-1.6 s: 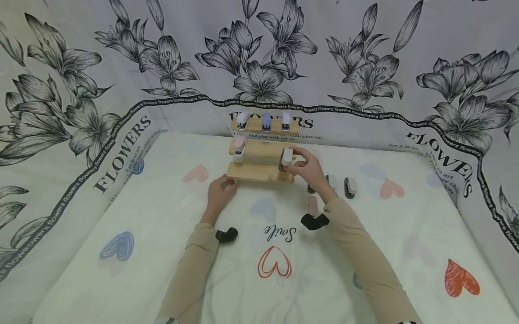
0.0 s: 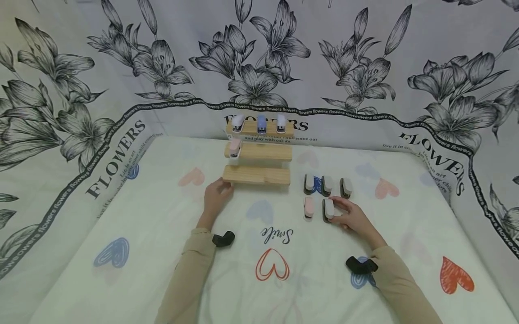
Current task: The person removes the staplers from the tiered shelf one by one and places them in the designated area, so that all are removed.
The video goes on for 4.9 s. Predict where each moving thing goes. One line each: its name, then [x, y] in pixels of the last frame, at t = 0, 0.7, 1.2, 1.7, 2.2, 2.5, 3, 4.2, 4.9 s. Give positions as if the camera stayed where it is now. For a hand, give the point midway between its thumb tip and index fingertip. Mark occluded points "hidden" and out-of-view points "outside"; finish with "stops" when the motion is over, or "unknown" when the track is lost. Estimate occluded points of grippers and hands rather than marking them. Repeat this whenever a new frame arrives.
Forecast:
pink stapler: [234, 148] [234, 148] [234, 148] [234, 148] [235, 147] [234, 146] [237, 147] [347, 202] [350, 212]
right hand: [324, 209] [332, 197] [284, 171] [242, 154] [231, 145] [228, 145] [233, 146] [343, 202] [346, 213]

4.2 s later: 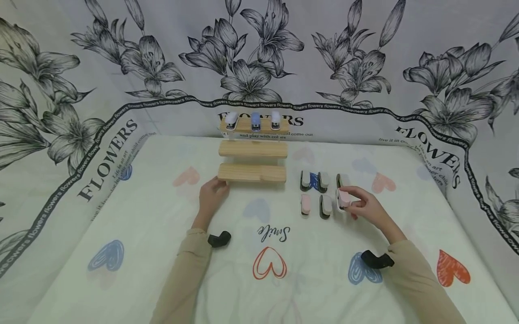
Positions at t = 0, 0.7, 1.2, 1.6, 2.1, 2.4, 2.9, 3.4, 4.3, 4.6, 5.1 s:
white stapler: [276, 120] [276, 120] [276, 120] [276, 120] [276, 120] [276, 120] [273, 120] [274, 122] [295, 145] [296, 164] [307, 205]
right hand: [338, 199] [342, 210] [342, 212] [339, 190] [296, 142] [280, 122] [266, 118] [264, 121] [288, 146] [289, 164] [299, 206]

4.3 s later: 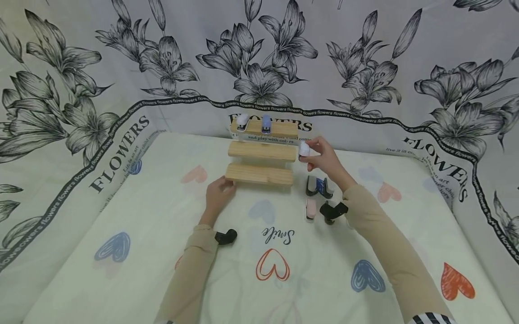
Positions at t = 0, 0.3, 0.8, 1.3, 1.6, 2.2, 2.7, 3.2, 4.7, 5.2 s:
white stapler: [304, 149] [304, 168] [313, 209] [312, 231] [310, 232] stops
right hand: [298, 150] [298, 167] [306, 209] [307, 233] [304, 235] [305, 238] [307, 236] [309, 232] [269, 128] [260, 122]

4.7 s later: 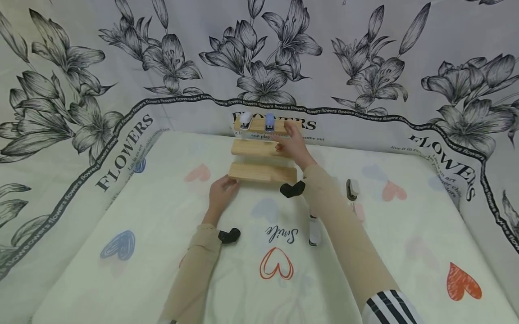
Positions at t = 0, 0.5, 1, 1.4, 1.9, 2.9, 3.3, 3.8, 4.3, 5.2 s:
blue stapler: [269, 121] [269, 121] [269, 124] [270, 132] [288, 155] [329, 220] [335, 231] [338, 236] stops
right hand: [273, 126] [264, 120] [262, 121] [266, 128] [283, 151] [324, 220] [329, 231] [333, 236] [332, 240] [321, 196]

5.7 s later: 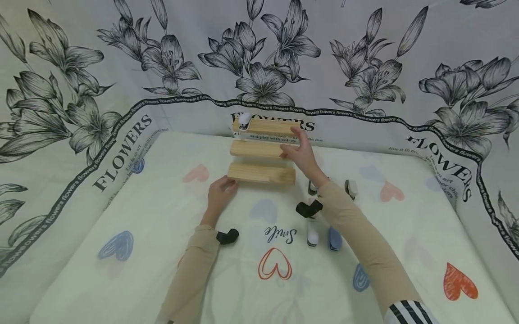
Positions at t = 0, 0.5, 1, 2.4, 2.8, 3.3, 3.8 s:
white stapler: [244, 121] [244, 121] [244, 121] [289, 166] [326, 198] [360, 237] [361, 243]
right hand: [280, 136] [249, 116] [236, 114] [283, 163] [320, 197] [353, 235] [356, 243]

